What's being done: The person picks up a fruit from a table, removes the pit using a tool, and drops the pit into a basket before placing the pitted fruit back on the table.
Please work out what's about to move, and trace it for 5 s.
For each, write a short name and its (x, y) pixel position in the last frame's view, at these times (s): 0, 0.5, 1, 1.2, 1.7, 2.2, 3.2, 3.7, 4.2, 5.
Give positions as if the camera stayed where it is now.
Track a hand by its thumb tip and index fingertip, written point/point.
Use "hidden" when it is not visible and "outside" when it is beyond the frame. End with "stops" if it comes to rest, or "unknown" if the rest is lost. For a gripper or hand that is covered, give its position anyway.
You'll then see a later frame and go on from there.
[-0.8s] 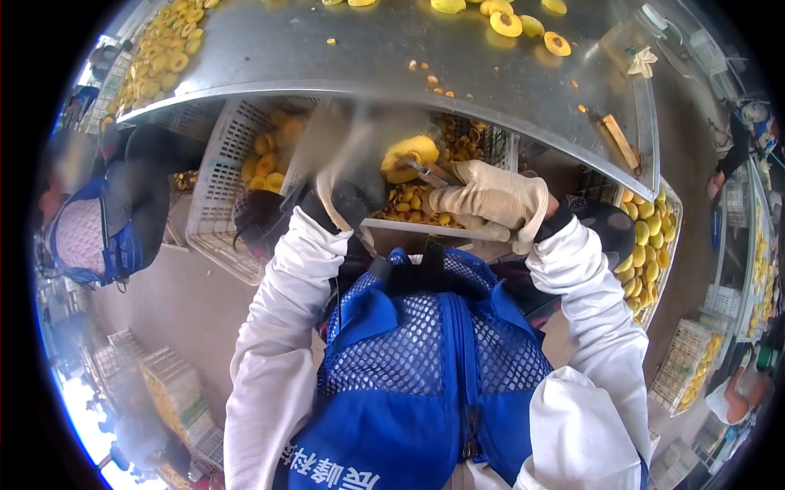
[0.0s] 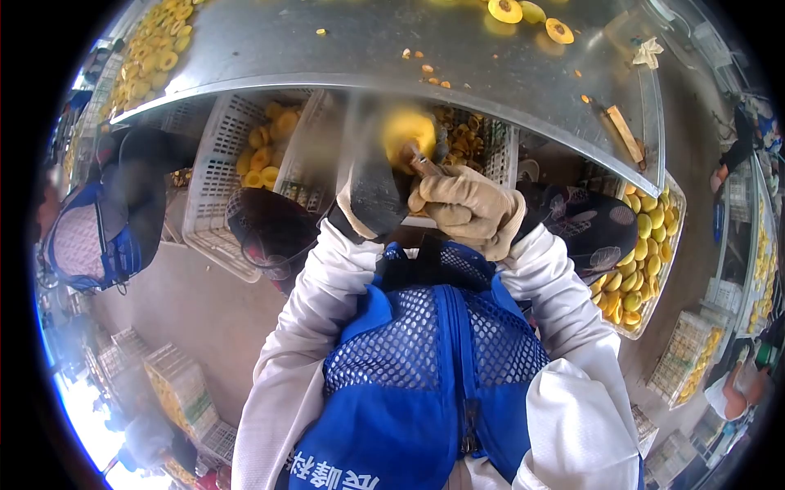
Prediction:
metal pitting tool with wooden handle: (421, 164) (425, 152) (470, 175) (484, 175) (532, 161) (494, 139) (405, 149) (414, 168) (416, 172) (510, 151)
yellow peach half: (504, 10) (504, 10) (504, 10) (504, 10) (509, 13) (440, 71) (380, 136) (387, 159) (396, 145) hidden
left hand: (414, 154)/(409, 104) (396, 143)/(389, 102) (248, 86)/(240, 76) (337, 14)/(325, 1) (503, 16)/outside (433, 76)/(442, 56) (404, 155)/(390, 103) (385, 161)/(399, 121) (415, 156)/(396, 101) (283, 61)/(276, 39)
right hand: (422, 185)/(416, 196) (423, 177)/(428, 176) (474, 193)/(479, 177) (485, 184)/(491, 175) (528, 159)/(531, 168) (484, 150)/(480, 151) (406, 172)/(423, 150) (420, 192)/(431, 170) (430, 175)/(410, 196) (502, 163)/(502, 179)

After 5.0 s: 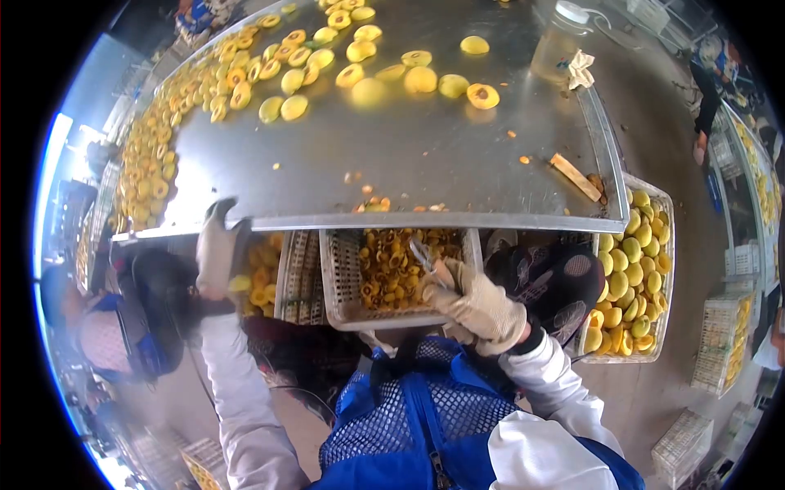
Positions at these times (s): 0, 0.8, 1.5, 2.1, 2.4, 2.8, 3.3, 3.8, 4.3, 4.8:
metal pitting tool with wooden handle: (434, 266) hidden hidden hidden hidden hidden hidden (359, 301) (349, 301) (358, 305)
yellow peach half: (483, 96) (359, 191) (221, 343) (213, 366) (228, 362) (227, 379) (285, 314) (317, 300) (317, 304) (334, 298)
left hand: (245, 215)/(235, 195) (437, 172)/(443, 153) (240, 353)/(210, 320) (224, 368)/(201, 349) (227, 359)/(216, 340) (241, 375)/(202, 354) (288, 311)/(284, 266) (349, 302)/(322, 273) (336, 300)/(322, 262) (356, 305)/(335, 269)
right hand: (425, 283)/(435, 291) (453, 269)/(448, 267) (257, 356)/(257, 348) (279, 348)/(272, 322) (267, 367)/(267, 337) (292, 318)/(293, 301) (346, 312)/(350, 311) (355, 322)/(371, 305) (349, 321)/(366, 301) (356, 325)/(368, 299)

